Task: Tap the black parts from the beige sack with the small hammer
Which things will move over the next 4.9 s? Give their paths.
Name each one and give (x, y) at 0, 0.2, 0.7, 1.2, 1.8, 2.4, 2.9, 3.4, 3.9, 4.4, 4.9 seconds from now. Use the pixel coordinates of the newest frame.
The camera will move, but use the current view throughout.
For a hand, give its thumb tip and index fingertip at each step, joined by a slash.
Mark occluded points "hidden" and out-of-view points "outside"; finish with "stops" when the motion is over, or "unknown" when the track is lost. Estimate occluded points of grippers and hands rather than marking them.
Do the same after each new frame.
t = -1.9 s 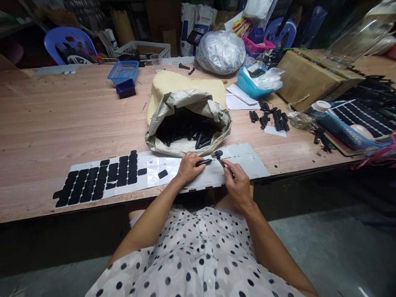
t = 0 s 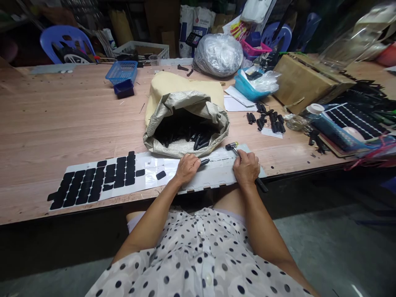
small hammer: (243, 163) (243, 162) (242, 162) (241, 162) (243, 163) (230, 165) (222, 174) (231, 163) (241, 157) stops
black plastic part: (202, 163) (202, 174) hidden hidden hidden hidden hidden hidden hidden hidden hidden
black plastic part: hidden hidden hidden (191, 144) (202, 164) (203, 162) (202, 162) (204, 159) (187, 149) (184, 150) (184, 161)
left hand: (199, 160)/(199, 169) (200, 172)/(199, 179) (203, 173)/(202, 173) (195, 144)/(193, 145) (199, 166)/(200, 163) (200, 166)/(202, 164) (200, 166)/(203, 164) (201, 162)/(202, 161) (186, 151)/(189, 149) (184, 149)/(188, 149) (190, 157)/(191, 159)
right hand: (238, 157)/(236, 152) (238, 157)/(235, 151) (238, 157)/(235, 151) (236, 157)/(234, 151) (237, 157)/(235, 152) (228, 164)/(222, 156) (219, 171)/(211, 163) (228, 161)/(223, 153) (237, 153)/(235, 148) stops

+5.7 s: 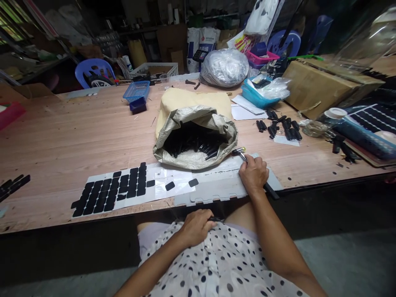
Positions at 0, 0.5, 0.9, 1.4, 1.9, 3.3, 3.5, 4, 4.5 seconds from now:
small hammer: (251, 167) (250, 168) (250, 168) (251, 169) (251, 168) (248, 179) (236, 185) (236, 185) (250, 175)
black plastic part: hidden hidden hidden (198, 166) (201, 171) (215, 175) stops
left hand: (212, 222)/(212, 223) (204, 189)/(206, 191) (175, 155)/(172, 156) (198, 167)/(199, 169) (199, 171)/(207, 174) (213, 178)/(214, 175) stops
right hand: (245, 163)/(244, 156) (243, 163)/(242, 156) (243, 162)/(243, 156) (244, 162)/(243, 157) (245, 163)/(244, 157) (244, 174)/(237, 167) (234, 182)/(226, 174) (233, 181)/(225, 173) (246, 171)/(240, 163)

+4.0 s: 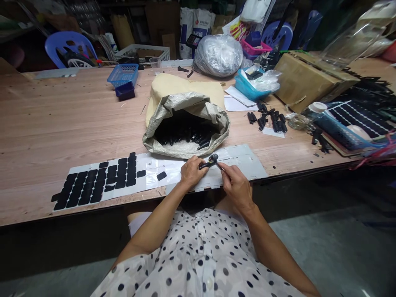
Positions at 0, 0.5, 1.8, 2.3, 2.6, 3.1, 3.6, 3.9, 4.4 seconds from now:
small hammer: (225, 174) (239, 164) (246, 162) (244, 161) (244, 162) (245, 162) (226, 174) stops
black plastic part: hidden hidden hidden hidden (201, 143) (204, 166) stops
left hand: (205, 169)/(206, 166) (205, 168)/(206, 166) (187, 207)/(191, 204) (202, 145)/(204, 146) (200, 146)/(200, 145) (204, 168)/(205, 165) stops
right hand: (222, 171)/(215, 164) (235, 161)/(229, 154) (241, 156)/(239, 151) (239, 156)/(237, 151) (239, 155)/(237, 151) (239, 155)/(238, 150) (224, 171)/(218, 162) stops

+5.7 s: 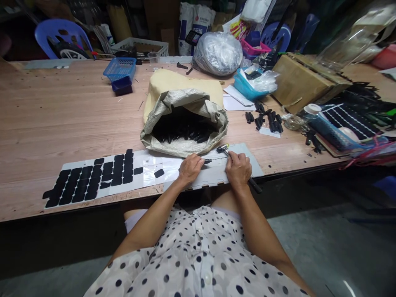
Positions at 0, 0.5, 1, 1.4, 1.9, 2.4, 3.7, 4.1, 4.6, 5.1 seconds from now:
small hammer: (236, 164) (236, 165) (234, 165) (233, 165) (229, 168) (226, 175) (223, 180) (233, 171) stops
black plastic part: (205, 162) (202, 171) (207, 162) (205, 162) stops
left hand: (202, 159)/(202, 167) (199, 168)/(198, 178) (205, 162)/(206, 165) (203, 161)/(205, 162) (204, 161)/(207, 162) (205, 163)/(208, 162) (205, 164)/(208, 163) (203, 161)/(206, 162) (201, 160)/(204, 163) (199, 161)/(204, 162)
right hand: (230, 158)/(228, 153) (230, 157)/(228, 153) (228, 157)/(225, 152) (227, 157)/(225, 152) (228, 164)/(221, 156) (224, 170)/(217, 161) (223, 173)/(215, 164) (231, 166)/(225, 158) stops

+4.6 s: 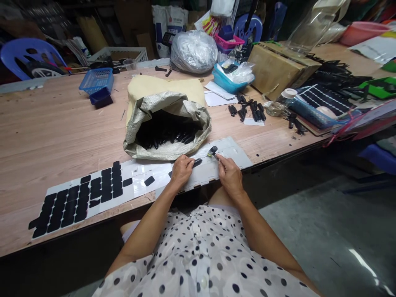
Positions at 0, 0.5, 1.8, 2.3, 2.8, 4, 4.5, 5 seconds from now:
small hammer: (223, 166) (223, 167) (219, 171) (215, 170) (217, 166) (228, 164) (231, 167) (231, 167)
left hand: (192, 161)/(196, 163) (191, 162)/(195, 162) (194, 163)/(197, 164) (194, 163)/(196, 167) (192, 163)/(197, 168) (195, 168)/(195, 165) (197, 168)/(198, 165) (198, 169)/(198, 165)
right hand: (220, 162)/(215, 155) (219, 163)/(213, 154) (217, 167)/(210, 159) (214, 166)/(206, 159) (214, 165)/(206, 156) (222, 159)/(216, 154) (203, 167)/(201, 156) (202, 167)/(200, 160)

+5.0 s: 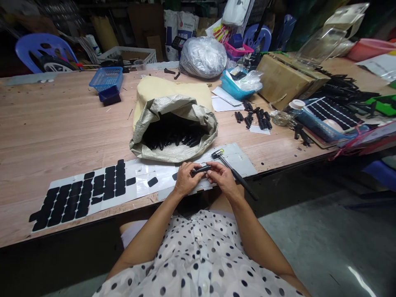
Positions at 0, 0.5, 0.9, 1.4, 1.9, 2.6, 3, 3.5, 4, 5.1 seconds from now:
small hammer: (235, 174) (235, 174) (235, 174) (235, 174) (235, 174) (235, 174) (235, 174) (234, 170) (227, 184) (229, 184)
left hand: (201, 173)/(201, 169) (202, 173)/(201, 169) (202, 173)/(203, 168) (199, 173)/(204, 169) (199, 173)/(204, 169) (200, 173)/(204, 168) (201, 171)/(204, 170) (201, 172)/(203, 173) (202, 174)/(203, 173) (202, 175)/(203, 177)
right hand: (206, 171)/(204, 164) (207, 165)/(205, 166) (209, 166)/(206, 165) (205, 174)/(205, 172) (204, 174)/(205, 170) (205, 173)/(205, 171) (205, 175)/(203, 171) (227, 165)/(227, 167) (223, 182)/(217, 171) (225, 184)/(219, 171)

